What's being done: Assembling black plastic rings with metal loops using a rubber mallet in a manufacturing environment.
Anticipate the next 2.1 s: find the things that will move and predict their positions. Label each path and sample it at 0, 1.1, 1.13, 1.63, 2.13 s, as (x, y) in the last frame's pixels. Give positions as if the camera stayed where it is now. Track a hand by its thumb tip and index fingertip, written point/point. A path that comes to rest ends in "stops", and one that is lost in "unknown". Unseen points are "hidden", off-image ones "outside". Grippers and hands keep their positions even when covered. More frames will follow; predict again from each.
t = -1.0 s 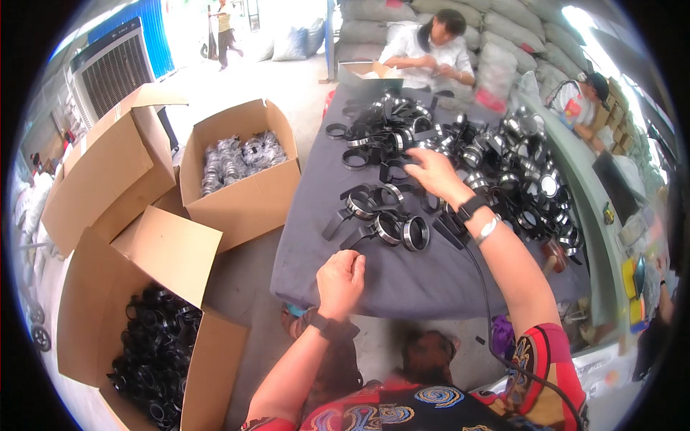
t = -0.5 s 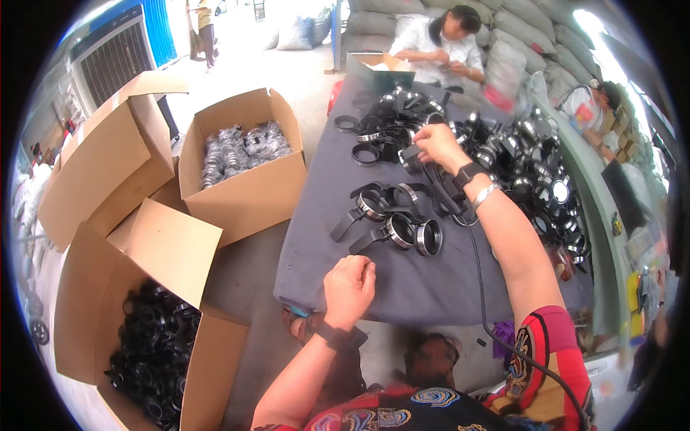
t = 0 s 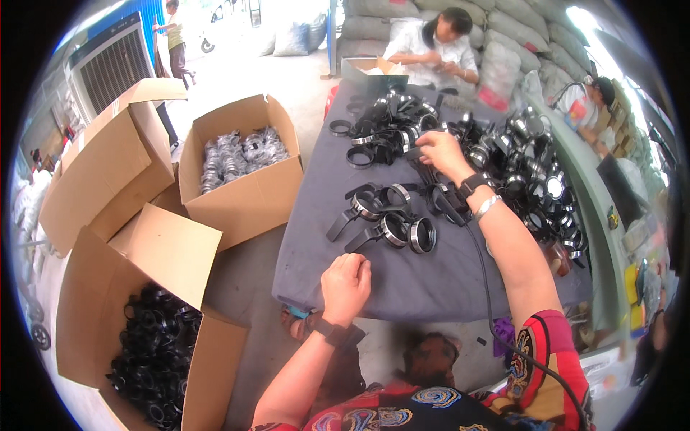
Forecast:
shiny metal loop: hidden (497, 246) (511, 254) (534, 283) (532, 256)
left hand: (366, 263)/(363, 264) (352, 256)/(344, 250) (347, 255)/(336, 246) (354, 254)/(346, 244) (341, 248)/(334, 241)
right hand: (422, 150)/(415, 144) (498, 253)/(501, 244) (507, 258)/(511, 249) (529, 281)/(535, 273) (513, 267)/(530, 252)

